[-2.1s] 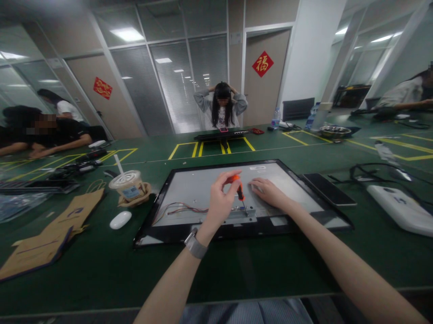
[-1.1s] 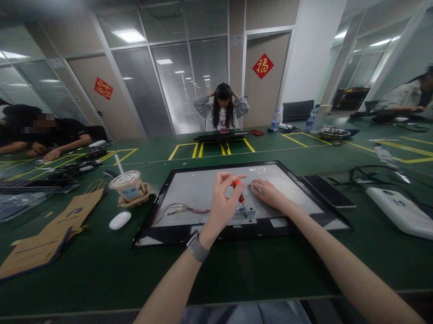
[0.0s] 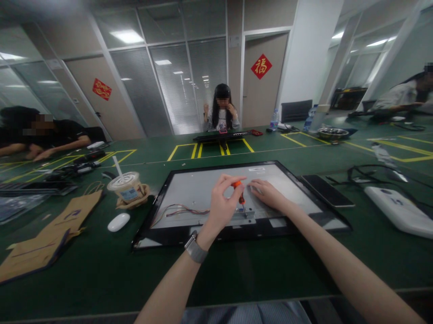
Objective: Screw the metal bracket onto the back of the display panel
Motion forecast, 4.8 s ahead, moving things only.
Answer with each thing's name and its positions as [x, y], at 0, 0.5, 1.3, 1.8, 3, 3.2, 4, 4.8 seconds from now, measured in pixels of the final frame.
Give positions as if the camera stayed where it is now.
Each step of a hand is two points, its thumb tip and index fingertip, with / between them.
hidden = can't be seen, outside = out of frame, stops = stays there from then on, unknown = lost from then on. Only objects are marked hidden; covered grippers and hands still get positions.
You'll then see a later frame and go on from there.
orange and black screwdriver: [242, 198] [241, 197] [240, 197] [240, 196] [240, 196] [242, 196] [225, 186] [224, 188]
left hand: [242, 184]/[247, 178] [243, 184]/[246, 178] [242, 184]/[243, 178] [237, 181]/[245, 178] [237, 182]/[244, 173] [246, 187]/[249, 177] [233, 180]/[230, 174] [233, 181]/[231, 175]

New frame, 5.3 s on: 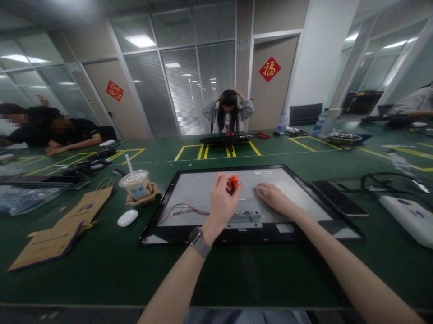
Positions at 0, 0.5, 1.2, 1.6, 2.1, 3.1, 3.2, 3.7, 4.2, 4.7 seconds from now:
orange and black screwdriver: [231, 189] [228, 191] [233, 195] [236, 194] [228, 190] [220, 197] stops
left hand: [239, 183]/[238, 179] [222, 173]/[230, 176] [228, 176]/[236, 184] [224, 179]/[235, 186] [237, 176]/[236, 181] [217, 183]/[221, 180] [221, 185]/[222, 182] [220, 183]/[223, 182] stops

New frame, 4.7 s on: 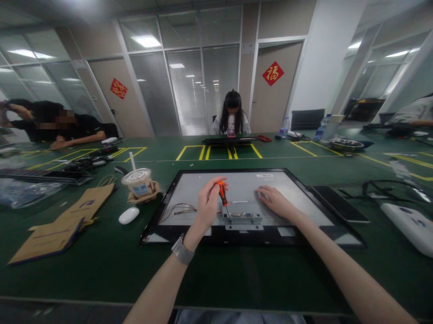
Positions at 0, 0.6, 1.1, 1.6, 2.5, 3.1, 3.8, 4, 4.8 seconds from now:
left hand: [220, 184]/[228, 181] [223, 183]/[227, 181] [221, 182]/[227, 179] [219, 183]/[228, 181] [222, 183]/[227, 184] [228, 187]/[231, 187] [225, 186]/[231, 186] [227, 186]/[232, 186] [223, 185]/[230, 185]

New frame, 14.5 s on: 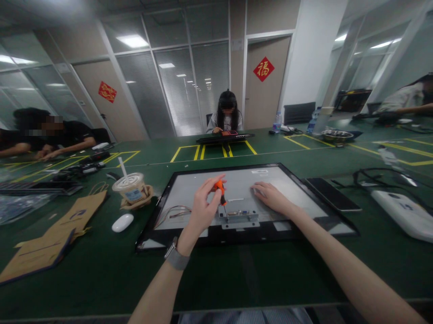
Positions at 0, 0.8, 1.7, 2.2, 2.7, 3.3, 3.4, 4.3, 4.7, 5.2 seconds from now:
left hand: [220, 190]/[227, 177] [223, 192]/[230, 183] [226, 191]/[230, 184] [226, 194]/[233, 182] [228, 193]/[232, 184] [227, 192]/[231, 179] [224, 194]/[231, 179] [220, 187]/[228, 182] stops

